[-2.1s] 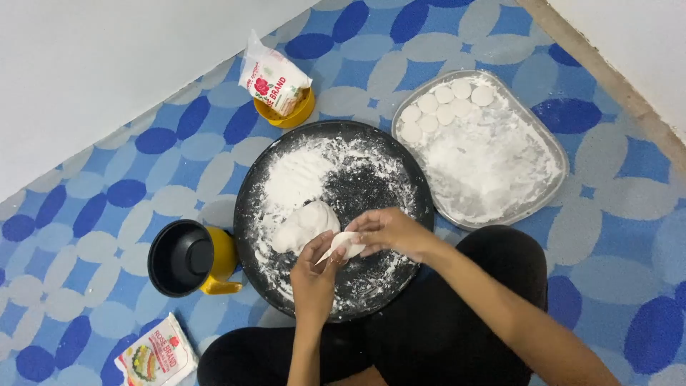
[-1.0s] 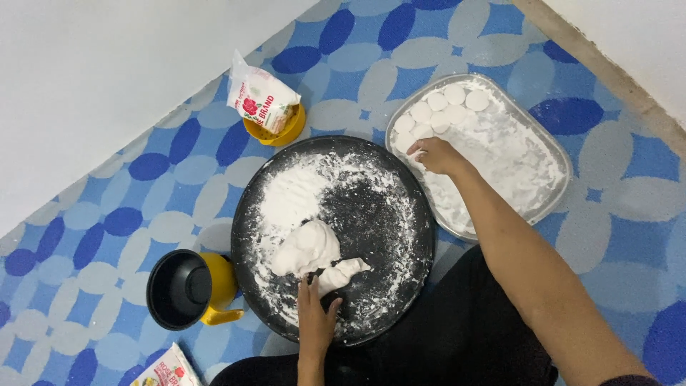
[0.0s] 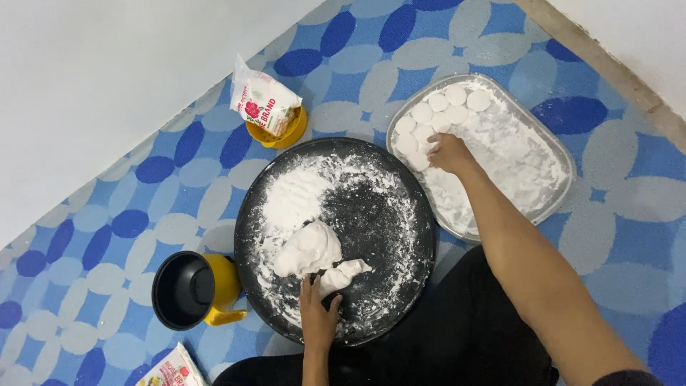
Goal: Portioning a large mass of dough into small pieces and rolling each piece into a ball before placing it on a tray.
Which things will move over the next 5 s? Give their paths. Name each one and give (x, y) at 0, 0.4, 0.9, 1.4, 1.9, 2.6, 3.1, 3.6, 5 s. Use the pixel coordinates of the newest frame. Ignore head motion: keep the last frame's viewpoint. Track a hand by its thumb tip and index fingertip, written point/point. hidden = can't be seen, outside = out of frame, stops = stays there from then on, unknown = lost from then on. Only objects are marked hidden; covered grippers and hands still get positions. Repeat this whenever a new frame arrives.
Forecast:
small white dough piece: hidden hidden hidden hidden hidden (360, 267) (359, 267) (365, 254) (360, 252)
left hand: (340, 300)/(318, 277) (340, 300)/(319, 278) (342, 299)/(321, 278) (344, 291)/(323, 272) (357, 279)/(346, 262) (359, 274)/(355, 261) (354, 274)/(352, 269) (356, 277)/(350, 264) (339, 273)/(326, 257)
right hand: (431, 158)/(428, 143) (434, 151)/(427, 138) (427, 167)/(407, 146) (391, 166)/(388, 154) (365, 271)/(358, 252) (367, 271)/(362, 260) (363, 270)/(360, 262) (367, 260)/(361, 249) (368, 259)/(362, 256)

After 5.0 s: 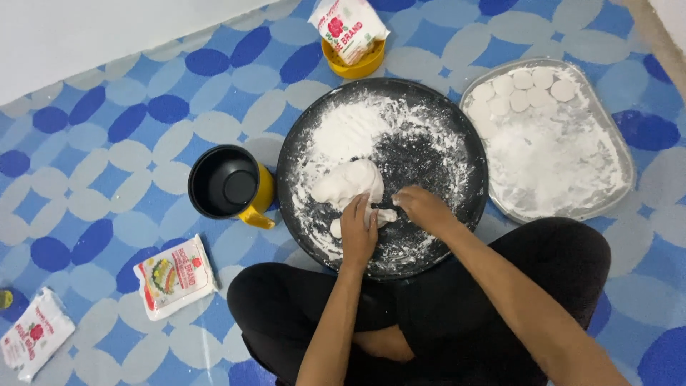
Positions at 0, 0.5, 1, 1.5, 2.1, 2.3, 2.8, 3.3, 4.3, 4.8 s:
small white dough piece: (396, 199) (410, 217) (381, 219) (346, 222) (353, 223) (357, 214) (374, 222) hidden hidden (364, 214)
left hand: (376, 210)/(368, 192) (373, 207)/(365, 191) (400, 224)/(383, 195) (315, 237)/(341, 215) (334, 198)/(352, 215) (338, 195)/(361, 202) (355, 201)/(380, 210) (354, 203)/(371, 225) (388, 217)/(385, 213) (341, 201)/(363, 199)
right hand: (403, 207)/(396, 204) (410, 216)/(408, 214) (398, 198)/(390, 196) (396, 213)/(395, 200) (399, 214)/(395, 208) (399, 204)/(400, 194) (379, 214)/(379, 207) (399, 186)/(385, 202) (422, 180)/(378, 207) (419, 179)/(390, 198)

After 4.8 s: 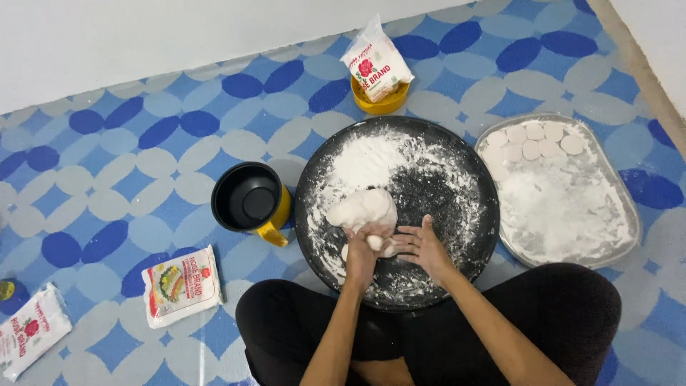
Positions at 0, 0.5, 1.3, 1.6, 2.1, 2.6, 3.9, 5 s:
small white dough piece: (374, 242) (416, 256) (386, 258) (371, 259) (410, 256) hidden (385, 260) (404, 255)
left hand: (354, 227)/(374, 228) (339, 228)/(369, 219) (357, 219)/(373, 216) (340, 219)/(393, 211) (366, 232)/(399, 228) (369, 229)/(375, 257) (366, 226)/(386, 218) (353, 224)/(405, 203)
right hand: (431, 214)/(400, 230) (419, 215)/(405, 254) (440, 220)/(401, 220) (373, 255)/(365, 232) (447, 205)/(430, 221) (450, 197)/(431, 204) (408, 245)/(388, 225) (389, 242)/(383, 187)

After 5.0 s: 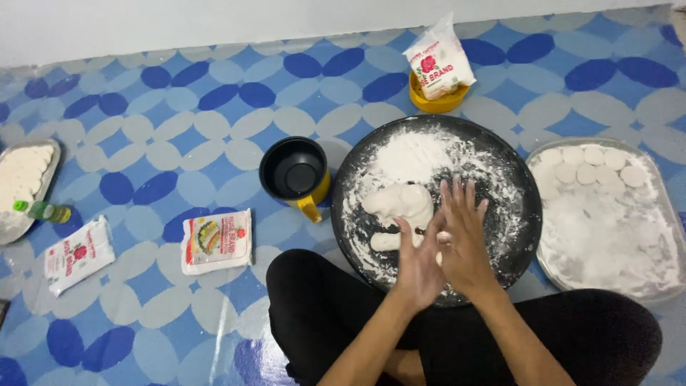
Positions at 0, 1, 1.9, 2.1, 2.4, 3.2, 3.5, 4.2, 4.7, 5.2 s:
small white dough piece: (439, 258) hidden hidden hidden (429, 268) (437, 265) (440, 264) (430, 249) (423, 238) (434, 271)
left hand: (392, 219)/(446, 210) (381, 221)/(446, 204) (405, 226)/(452, 221) (386, 222)/(451, 209) (368, 222)/(428, 203) (389, 219)/(448, 212) (410, 230)/(447, 236) (367, 221)/(412, 205) (425, 239)/(436, 227) (428, 239)/(442, 202)
right hand: (432, 239)/(433, 187) (396, 272)/(386, 207) (420, 278)/(392, 204) (399, 259)/(410, 183) (412, 224)/(417, 179) (398, 241)/(398, 199) (442, 238)/(434, 186) (438, 233)/(431, 206) (510, 220)/(443, 210) (446, 229)/(439, 185)

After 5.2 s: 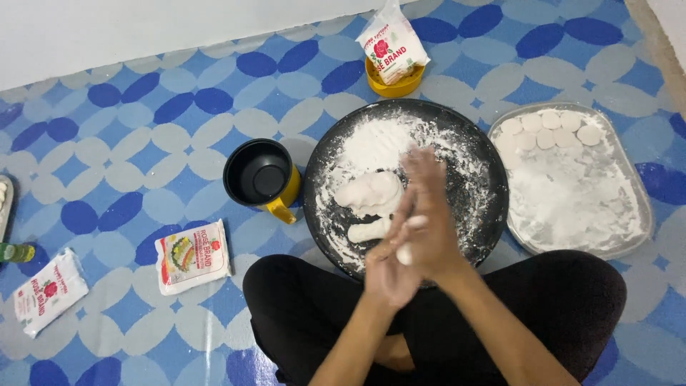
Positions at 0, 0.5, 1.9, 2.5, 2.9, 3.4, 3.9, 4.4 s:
small white dough piece: (404, 255) hidden hidden hidden hidden (390, 273) hidden hidden
left hand: (396, 224)/(407, 185) (356, 203)/(400, 195) (339, 227)/(396, 202) (377, 226)/(433, 216) (355, 221)/(409, 197) (353, 210)/(410, 205) (341, 224)/(402, 198) (341, 224)/(395, 199)
right hand: (407, 213)/(396, 169) (358, 283)/(360, 211) (358, 262)/(358, 210) (378, 262)/(348, 208) (365, 268)/(354, 205) (406, 223)/(389, 164) (381, 249)/(378, 177) (364, 227)/(374, 165)

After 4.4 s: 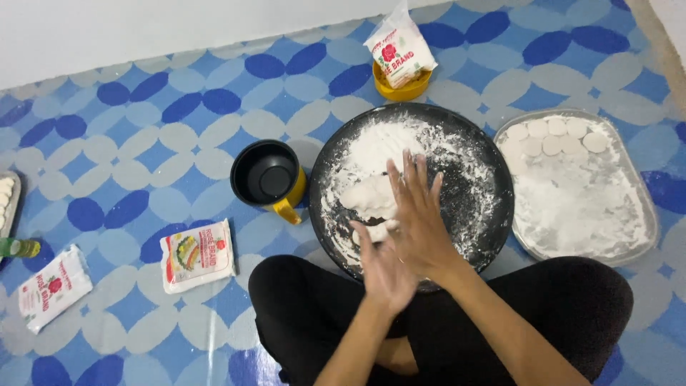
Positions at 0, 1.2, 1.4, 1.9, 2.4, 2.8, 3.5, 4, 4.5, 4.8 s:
small white dough piece: hidden hidden (390, 270) (381, 264) (384, 256) (384, 260) hidden hidden (378, 250) (380, 253)
left hand: (343, 223)/(397, 199) (337, 226)/(399, 199) (331, 224)/(401, 195) (328, 225)/(386, 189) (322, 227)/(377, 188) (320, 228)/(375, 186) (329, 219)/(386, 177) (326, 209)/(377, 183) (316, 211)/(373, 173) (328, 211)/(388, 176)
right hand: (367, 226)/(378, 164) (383, 252)/(365, 176) (375, 228)/(363, 167) (360, 234)/(358, 176) (405, 218)/(395, 159) (445, 184)/(404, 155) (362, 204)/(369, 150) (427, 178)/(401, 125) (426, 188)/(397, 133) (370, 223)/(362, 165)

